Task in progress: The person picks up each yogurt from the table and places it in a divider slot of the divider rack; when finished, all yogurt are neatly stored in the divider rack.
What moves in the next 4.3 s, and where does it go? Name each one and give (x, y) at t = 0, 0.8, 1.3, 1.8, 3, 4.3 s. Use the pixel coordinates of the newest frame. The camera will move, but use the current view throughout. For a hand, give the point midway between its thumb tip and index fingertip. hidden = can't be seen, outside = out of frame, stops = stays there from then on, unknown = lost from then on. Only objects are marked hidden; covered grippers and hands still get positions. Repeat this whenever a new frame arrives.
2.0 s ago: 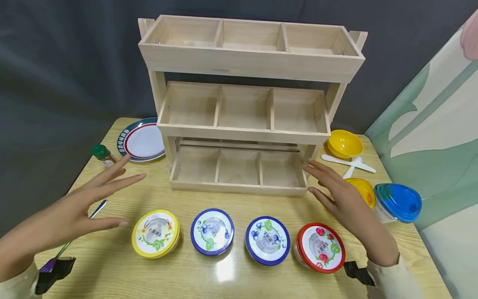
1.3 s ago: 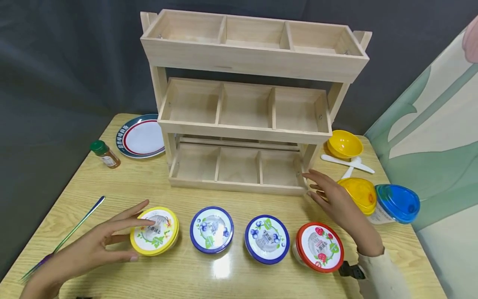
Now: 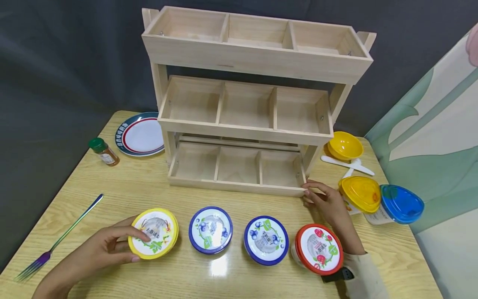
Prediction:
yogurt cup with round yellow-rimmed lid: (154, 233) (161, 192) (171, 130) (184, 95) (188, 96) (188, 96)
left hand: (148, 248) (153, 214) (167, 155) (186, 113) (176, 109) (210, 244)

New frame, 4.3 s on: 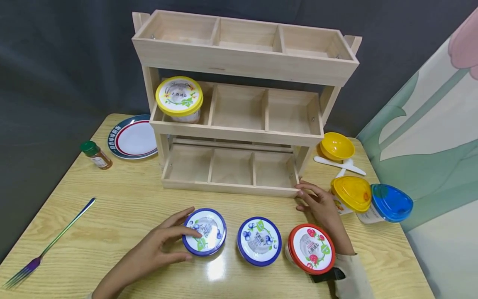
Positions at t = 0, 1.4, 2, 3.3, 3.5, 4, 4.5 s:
yogurt cup with round blue-rimmed lid: (205, 232) (225, 172) (240, 111) (244, 104) stops
left hand: (204, 246) (214, 191) (235, 129) (246, 141) (246, 182) (253, 252) (259, 260)

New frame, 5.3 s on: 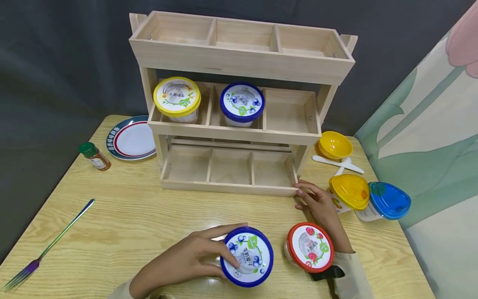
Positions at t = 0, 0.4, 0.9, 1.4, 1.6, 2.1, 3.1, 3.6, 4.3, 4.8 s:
yogurt cup with round blue-rimmed lid: (246, 256) (219, 222) (197, 178) (187, 159) (185, 159) stops
left hand: (240, 273) (214, 240) (195, 194) (190, 172) (189, 171) (187, 170) (172, 187) (173, 185) (173, 180) (173, 180)
right hand: (302, 188) (302, 188) (303, 188) (301, 189) (301, 188) (302, 189) (301, 202) (353, 213) (335, 256) (327, 259)

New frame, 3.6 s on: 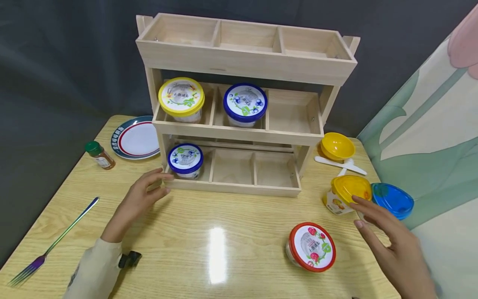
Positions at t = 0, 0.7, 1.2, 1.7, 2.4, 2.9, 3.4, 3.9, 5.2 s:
yogurt cup with round red-rimmed lid: (311, 247) (311, 247) (311, 246) (313, 243) (330, 209) (317, 155) (322, 116) (317, 106) (301, 110)
right hand: (356, 213) (337, 256) (329, 260) (332, 257) (349, 229) (336, 178) (340, 135) (332, 122) (318, 120)

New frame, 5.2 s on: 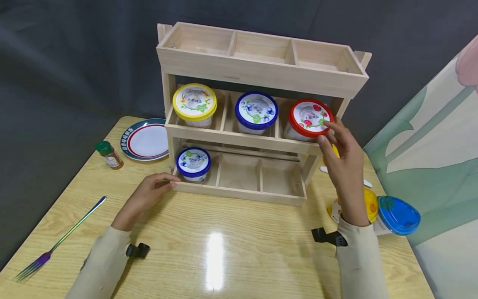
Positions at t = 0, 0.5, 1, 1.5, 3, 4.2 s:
yogurt cup with translucent blue domed lid: (397, 216) (397, 216) (397, 216) (397, 216) (430, 205) (307, 175)
right hand: (327, 129) (326, 183) (403, 205) (410, 217) (425, 220) (321, 192)

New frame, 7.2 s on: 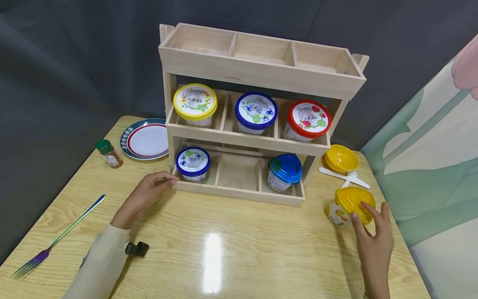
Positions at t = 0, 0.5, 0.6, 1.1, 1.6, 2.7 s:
yogurt cup with translucent yellow domed lid: (352, 206) (351, 207) (352, 207) (352, 200) (325, 196) hidden
right hand: (366, 208) (363, 209) (362, 210) (360, 209) (334, 210) unknown

